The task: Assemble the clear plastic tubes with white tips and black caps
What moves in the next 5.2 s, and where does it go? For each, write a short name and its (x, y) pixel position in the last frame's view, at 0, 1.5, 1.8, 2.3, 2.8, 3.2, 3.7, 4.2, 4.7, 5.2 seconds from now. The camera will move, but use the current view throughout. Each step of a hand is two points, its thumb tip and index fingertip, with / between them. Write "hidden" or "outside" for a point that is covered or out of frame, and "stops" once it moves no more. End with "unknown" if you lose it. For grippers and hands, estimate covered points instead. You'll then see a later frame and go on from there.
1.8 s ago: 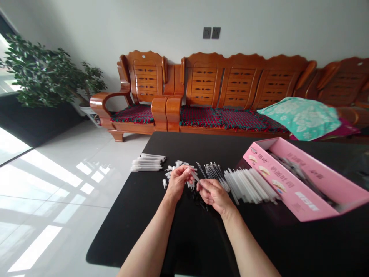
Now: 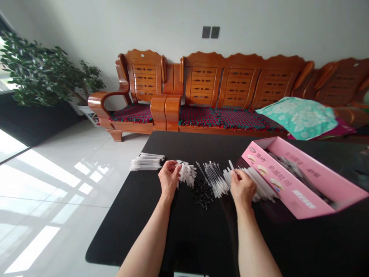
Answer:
clear plastic pen tube: hidden hidden (147, 170) (148, 170) (153, 168) (170, 163) (194, 171) (189, 170) stops
left hand: (182, 164)/(178, 164) (156, 170)/(156, 166) (158, 171)/(159, 168) (161, 171)/(161, 169) (163, 169)/(165, 168) (180, 167)/(183, 167) (200, 174)/(203, 171) (187, 165)/(188, 167) stops
right hand: (234, 171)/(233, 172) (229, 173)/(229, 176) (229, 173)/(229, 176) (228, 174)/(228, 176) (226, 174)/(226, 176) (217, 173)/(215, 177) (205, 176)/(203, 183) (205, 175)/(200, 182) (202, 177)/(199, 186) (202, 178)/(199, 185)

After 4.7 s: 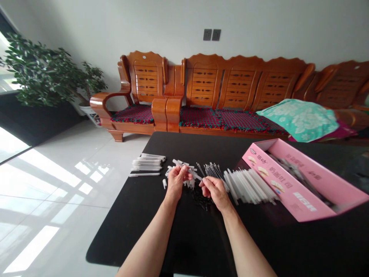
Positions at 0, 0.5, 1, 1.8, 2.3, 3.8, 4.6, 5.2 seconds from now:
clear plastic pen tube: (189, 170) (189, 170) (189, 170) (188, 170) (188, 170) (187, 170) (176, 165) (192, 175)
white pen cap: (176, 162) (176, 162) (176, 162) (175, 162) (175, 162) (175, 160) (169, 160) hidden
left hand: (188, 166)/(189, 169) (188, 166)/(189, 169) (187, 166)/(189, 169) (187, 166)/(188, 169) (187, 166)/(188, 169) (186, 166)/(187, 168) (180, 163)/(182, 166) (190, 169)/(193, 169)
right hand: (203, 178)/(200, 187) (202, 179)/(200, 186) (202, 180)/(200, 186) (200, 181)/(201, 183) (202, 178)/(200, 185) (200, 182)/(200, 188) (222, 179)/(229, 188) (200, 181)/(196, 189)

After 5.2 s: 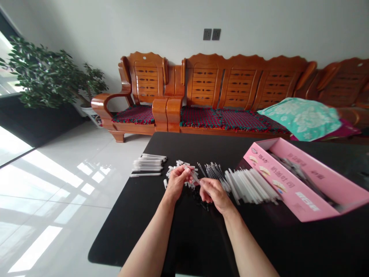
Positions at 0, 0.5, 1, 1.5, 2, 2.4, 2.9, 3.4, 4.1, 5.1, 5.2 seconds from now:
clear plastic pen tube: (193, 175) (195, 177) (194, 177) (199, 180) (231, 171) (238, 179) hidden hidden hidden hidden hidden
clear plastic pen tube: (146, 175) (146, 175) (146, 175) (146, 175) (146, 175) (146, 175) (146, 175) (146, 175) (154, 175) (191, 172) (191, 172)
white pen cap: hidden hidden hidden hidden hidden hidden hidden hidden (141, 181) (175, 164) (176, 164)
left hand: (190, 169)/(194, 169) (190, 167)/(193, 172) (188, 166)/(191, 171) (176, 161)/(179, 165) (184, 165)/(184, 165) (182, 165)/(180, 165) (181, 166)/(180, 164) (161, 164)/(162, 163) (166, 170)/(167, 169) (191, 167)/(194, 170) (191, 167)/(193, 171)
right hand: (200, 181)/(197, 190) (199, 181)/(198, 190) (196, 181)/(196, 188) (200, 182)/(200, 190) (230, 174)/(231, 174) (235, 177)/(237, 179) (227, 175)/(226, 178) (227, 174)/(226, 177) (220, 174)/(219, 177) (206, 176)/(203, 183) (207, 175)/(202, 184)

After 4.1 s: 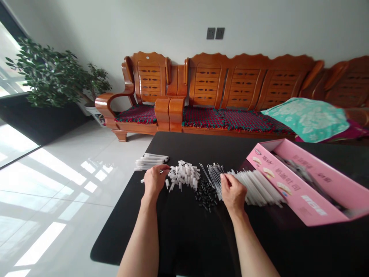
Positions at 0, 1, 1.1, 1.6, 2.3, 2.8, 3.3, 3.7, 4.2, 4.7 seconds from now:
clear plastic pen tube: (156, 175) (193, 173) (193, 173) (191, 173) (191, 172) (191, 172) (191, 172) (190, 172) (190, 172) (177, 165)
white pen cap: (143, 181) (177, 164) (178, 164) (178, 162) (178, 162) (178, 162) (177, 162) (177, 162) (177, 162) (169, 161)
left hand: (168, 170)/(169, 169) (193, 167)/(196, 171) (193, 167)/(195, 172) (192, 168)/(194, 173) (193, 167)/(194, 173) (193, 167)/(194, 172) (193, 167)/(193, 172) (193, 167)/(193, 172) (192, 167)/(192, 172) (183, 163)/(185, 168)
right hand: (223, 175)/(221, 178) (208, 177)/(205, 184) (210, 176)/(204, 185) (204, 181)/(202, 187) (205, 179)/(203, 188) (203, 182)/(204, 185) (204, 180)/(203, 186) (205, 179)/(202, 187) (203, 183)/(204, 185) (204, 185)/(205, 189)

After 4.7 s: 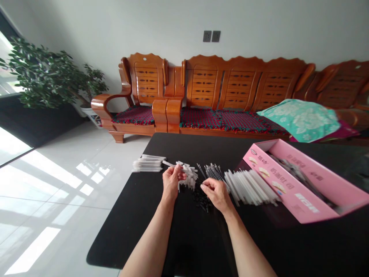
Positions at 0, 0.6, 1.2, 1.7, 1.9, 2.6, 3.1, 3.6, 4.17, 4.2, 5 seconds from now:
clear plastic pen tube: (174, 166) (171, 165) (171, 166) (190, 176) (192, 176) (195, 179) (195, 179) (195, 179) (199, 184) (201, 183) (242, 182)
thin pen refill: (193, 178) (199, 182) (218, 181) hidden hidden hidden hidden hidden hidden hidden hidden
white pen cap: (166, 162) (164, 161) (163, 162) hidden hidden hidden hidden hidden (177, 166) stops
left hand: (181, 164)/(182, 169) (177, 163)/(179, 167) (177, 163)/(179, 167) (196, 174)/(200, 177) (190, 170)/(194, 166) (192, 171)/(195, 174) (190, 170)/(193, 173) (192, 171)/(194, 174) (180, 165)/(182, 168) (176, 163)/(178, 166) (177, 168)/(177, 167)
right hand: (202, 186)/(202, 190) (203, 185)/(204, 191) (222, 180)/(226, 187) (199, 183)/(198, 190) (199, 185)/(199, 196) (199, 182)/(199, 192) (198, 183)/(200, 193) (197, 184)/(198, 193) (201, 184)/(200, 193) (201, 184)/(201, 193) (240, 179)/(240, 179)

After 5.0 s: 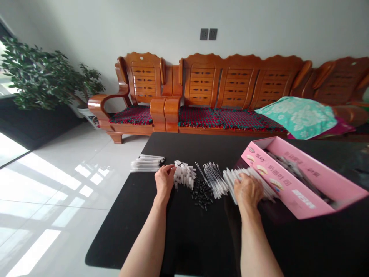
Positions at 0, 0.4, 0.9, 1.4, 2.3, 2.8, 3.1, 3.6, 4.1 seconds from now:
clear plastic pen tube: hidden hidden hidden (145, 165) (193, 164) (188, 171) stops
left hand: (175, 167)/(175, 166) (173, 167)/(173, 166) (154, 164)/(156, 156) (153, 167)/(157, 163) (188, 167)/(189, 167) (187, 166)/(190, 169) stops
right hand: (238, 177)/(238, 177) (234, 175)/(234, 174) (231, 174)/(230, 174) (230, 173)/(230, 173) (207, 174)/(203, 178) (203, 176)/(200, 185) (200, 179)/(199, 186) (200, 179)/(200, 185) (199, 180)/(200, 180)

